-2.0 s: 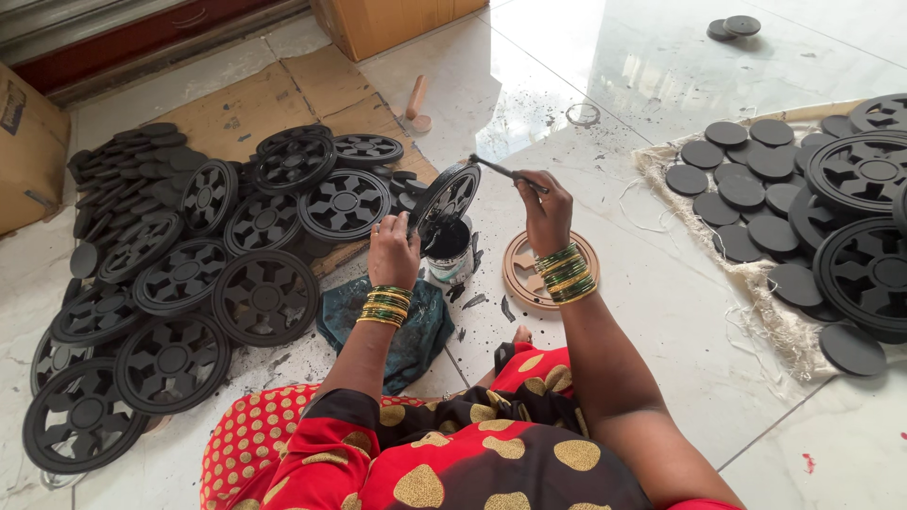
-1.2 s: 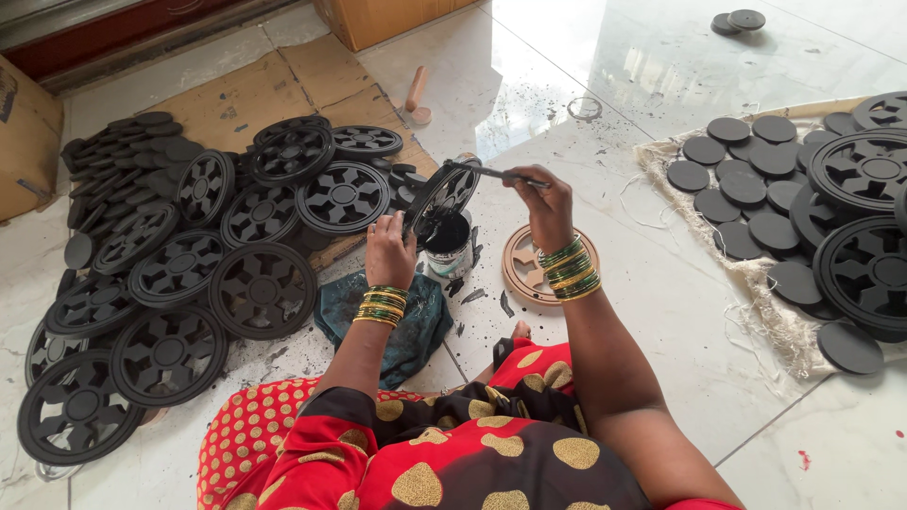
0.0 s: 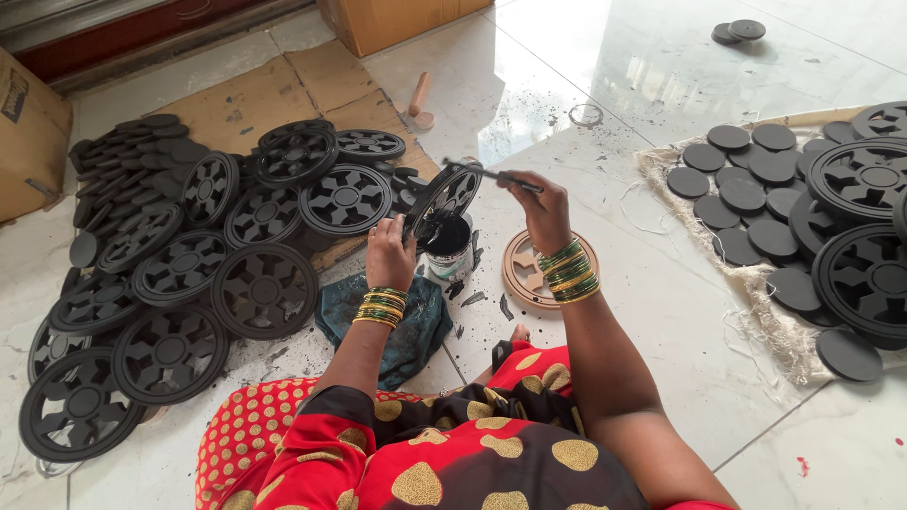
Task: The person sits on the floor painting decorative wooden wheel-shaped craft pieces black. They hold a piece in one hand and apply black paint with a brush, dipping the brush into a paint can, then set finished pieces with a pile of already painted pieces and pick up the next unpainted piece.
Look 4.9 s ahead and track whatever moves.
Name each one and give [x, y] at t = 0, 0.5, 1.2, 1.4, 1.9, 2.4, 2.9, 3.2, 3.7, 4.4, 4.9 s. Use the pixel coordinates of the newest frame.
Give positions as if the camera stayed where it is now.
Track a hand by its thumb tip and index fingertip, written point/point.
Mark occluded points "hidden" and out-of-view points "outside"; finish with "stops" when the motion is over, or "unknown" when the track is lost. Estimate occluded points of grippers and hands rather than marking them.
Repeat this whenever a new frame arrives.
thin black paintbrush: [493, 176] [500, 173] [506, 184] [506, 196] [498, 198] [462, 222] [458, 228] [450, 225] [457, 220] stops
right hand: [511, 187]/[503, 174] [513, 184]/[508, 173] [530, 182]/[524, 179] [531, 191]/[521, 189] [531, 198]/[511, 195] [475, 228]/[467, 221] [458, 240]/[454, 232] [463, 228]/[456, 221] [456, 223]/[452, 216] [467, 226]/[460, 224] [471, 222]/[464, 219]

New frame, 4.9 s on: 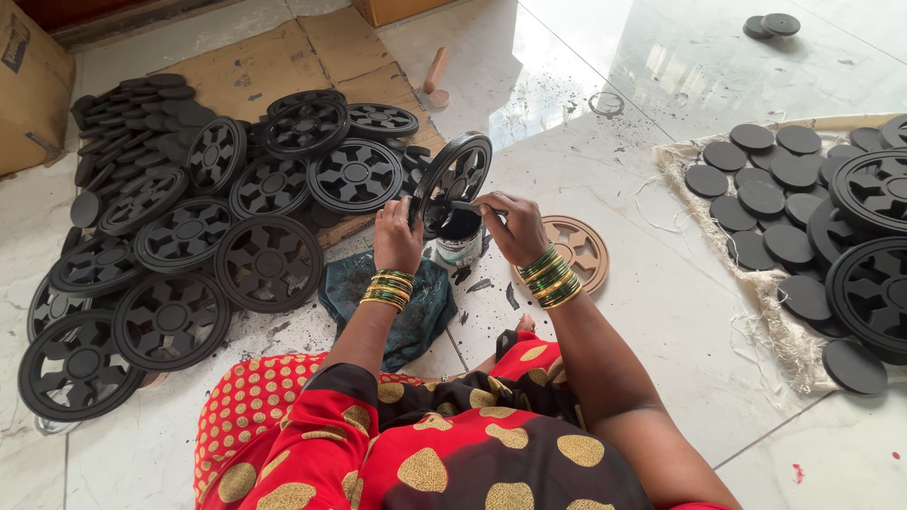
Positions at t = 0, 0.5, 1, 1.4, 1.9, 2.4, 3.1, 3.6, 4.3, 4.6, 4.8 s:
thin black paintbrush: [471, 207] [466, 209] [471, 222] [471, 224] [485, 210] [485, 210] [467, 218] [483, 210] [483, 211] [495, 195] [488, 207]
right hand: [483, 208]/[477, 204] [472, 219]/[467, 211] [480, 225]/[475, 221] [478, 226]/[474, 223] [498, 207]/[495, 210] [500, 208]/[495, 208] [473, 235]/[471, 228] [494, 220]/[491, 216] [493, 220]/[490, 215] [504, 205]/[503, 200] [500, 208]/[498, 209]

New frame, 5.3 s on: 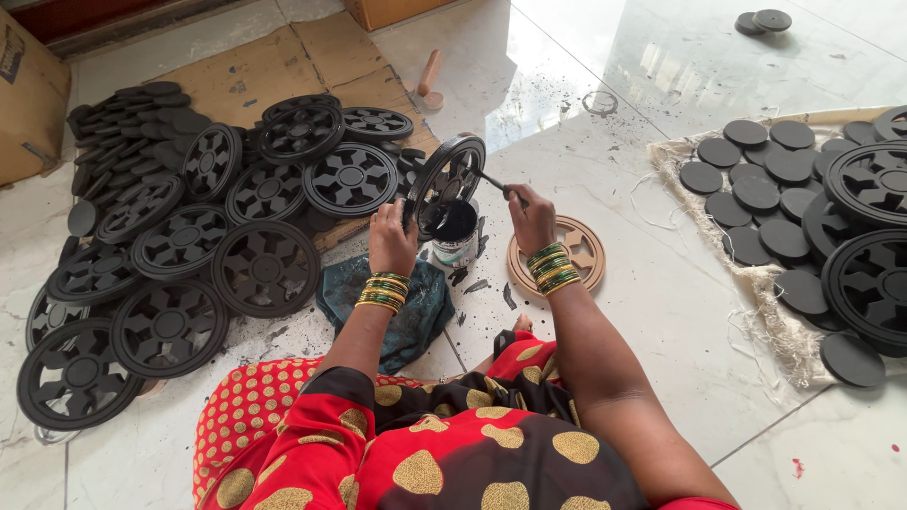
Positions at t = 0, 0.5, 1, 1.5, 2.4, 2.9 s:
thin black paintbrush: [496, 184] [497, 181] [489, 190] [489, 187] [476, 210] [454, 213]
right hand: [512, 192]/[507, 187] [522, 188]/[509, 184] [504, 197]/[495, 190] [509, 188]/[497, 186] [491, 211]/[485, 209] [464, 234]/[462, 229]

